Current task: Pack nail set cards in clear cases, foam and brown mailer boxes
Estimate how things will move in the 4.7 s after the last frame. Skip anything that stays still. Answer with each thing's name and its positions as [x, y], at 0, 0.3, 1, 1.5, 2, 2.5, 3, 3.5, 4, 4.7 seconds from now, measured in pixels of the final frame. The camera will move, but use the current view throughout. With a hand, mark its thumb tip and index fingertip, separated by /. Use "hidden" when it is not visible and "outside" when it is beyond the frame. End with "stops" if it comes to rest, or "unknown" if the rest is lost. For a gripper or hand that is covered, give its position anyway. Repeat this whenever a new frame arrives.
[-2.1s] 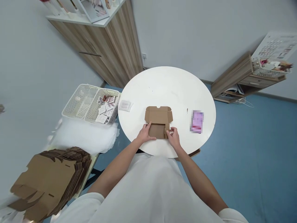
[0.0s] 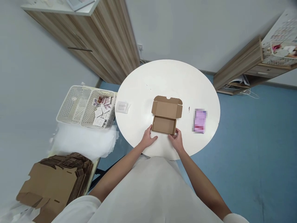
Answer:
brown cardboard mailer box: [166, 117] [166, 116] [166, 116] [166, 116] [166, 116] [166, 116] [166, 116] [166, 116] [165, 116] [163, 126]
foam-wrapped nail set case: [123, 107] [123, 107] [122, 108] [128, 115] [151, 120] [163, 125] [163, 126] [163, 125] [163, 125] hidden
left hand: [156, 136]/[151, 124] [151, 134]/[146, 124] [123, 115]/[117, 108] [122, 119]/[122, 117] [146, 123]/[144, 119] [157, 129]/[159, 126] [157, 128]/[159, 122] [145, 108]/[151, 111] [151, 110]/[156, 112] [150, 120]/[155, 119]
right hand: [169, 135]/[175, 129] [174, 136]/[181, 131] [124, 109]/[130, 107] [131, 118]/[134, 116] [155, 124]/[157, 121] [166, 132]/[165, 128] [170, 130]/[169, 125] [185, 111]/[177, 113] [181, 115]/[175, 113] [180, 134]/[174, 122]

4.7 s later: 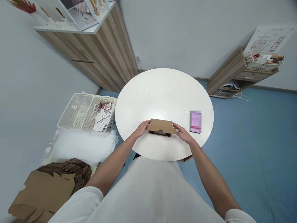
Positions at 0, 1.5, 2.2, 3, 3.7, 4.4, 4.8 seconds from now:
brown cardboard mailer box: [161, 127] [160, 131] [160, 129] [160, 129] [159, 134] [159, 142] [173, 147]
left hand: [148, 121]/[153, 121] [152, 144]/[149, 131] [149, 129]/[149, 123] [148, 126]/[150, 127] [148, 135]/[150, 129] [150, 145]/[149, 137] [163, 148]/[164, 138]
right hand: [178, 134]/[172, 123] [167, 147]/[170, 134] [173, 126]/[171, 132] [173, 129]/[171, 126] [170, 139]/[172, 132] [167, 153]/[172, 145] [181, 160]/[185, 152]

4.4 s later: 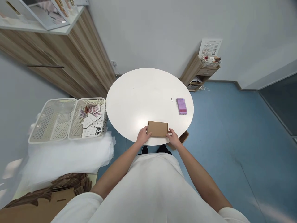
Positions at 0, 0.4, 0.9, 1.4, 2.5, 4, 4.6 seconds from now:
brown cardboard mailer box: [158, 129] [171, 128] [204, 135] [202, 129] hidden hidden hidden
white card of gray-green nails: hidden hidden hidden hidden hidden [90, 125] [78, 127]
left hand: [151, 133]/[148, 127] [163, 131]/[162, 123] [199, 136]/[195, 130] [197, 139]/[193, 133] [113, 177]/[111, 168] [94, 128]/[90, 127] [79, 136]/[74, 129]
right hand: [167, 135]/[168, 129] [179, 136]/[180, 130] [210, 142]/[210, 140] [209, 143]/[211, 138] [132, 155]/[129, 151] [95, 123]/[91, 124] [88, 129]/[81, 123]

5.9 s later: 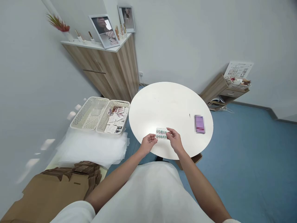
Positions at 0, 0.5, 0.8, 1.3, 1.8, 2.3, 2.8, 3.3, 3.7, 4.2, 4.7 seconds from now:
white card of gray-green nails: [161, 134] [169, 133] [167, 131] [164, 133] [157, 138] [156, 137] [152, 135] [139, 124] stops
left hand: [158, 140]/[156, 137] [166, 136]/[165, 136] [163, 130]/[162, 130] [162, 132]/[161, 130] [154, 139]/[154, 135] [153, 140]/[152, 135] [149, 140]/[148, 133] [136, 130]/[136, 124] [136, 128]/[135, 123] [136, 130]/[134, 125] [138, 143]/[136, 140]
right hand: [168, 133]/[166, 129] [176, 132]/[174, 128] [174, 132]/[173, 130] [168, 132]/[167, 128] [161, 141]/[159, 133] [161, 141]/[163, 137] unknown

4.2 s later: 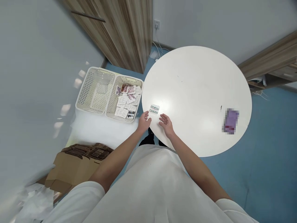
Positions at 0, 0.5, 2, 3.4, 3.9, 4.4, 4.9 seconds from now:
clear hinged plastic case: hidden hidden hidden [99, 93] [101, 119] [139, 150] [185, 149]
left hand: [150, 118]/[149, 111] [152, 135]/[151, 130] [119, 146]/[119, 139] [96, 97]/[93, 93] [91, 121]/[91, 118] [135, 152]/[137, 146] [184, 148]/[182, 138]
right hand: [160, 122]/[163, 114] [172, 135]/[170, 129] [126, 142]/[127, 136] [101, 94]/[104, 89] [102, 115]/[104, 105] [144, 150]/[145, 142] [195, 148]/[192, 143]

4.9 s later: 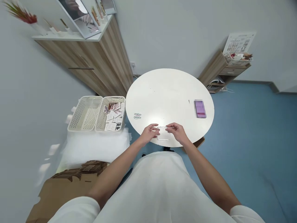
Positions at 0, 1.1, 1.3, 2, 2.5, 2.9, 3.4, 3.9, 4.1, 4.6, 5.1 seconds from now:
clear hinged plastic case: [162, 133] [176, 120] [175, 122] [179, 122] [181, 123] [177, 122] [173, 123] [172, 123] [173, 121] [172, 118] [172, 118]
left hand: [160, 131]/[159, 126] [170, 119]/[167, 116] [170, 121]/[169, 119] [178, 131]/[172, 117] [181, 131]/[175, 118] [178, 134]/[171, 122] [172, 133]/[167, 124] [171, 133]/[168, 125] [172, 132]/[169, 124] [147, 123]/[145, 118] [138, 121]/[136, 113]
right hand: [167, 128]/[167, 127] [174, 126]/[176, 114] [176, 127]/[178, 115] [182, 130]/[182, 116] [186, 128]/[182, 117] [181, 120]/[178, 118] [177, 129]/[175, 122] [177, 131]/[178, 124] [177, 129]/[178, 123] [163, 123]/[163, 116] [141, 121]/[140, 113]

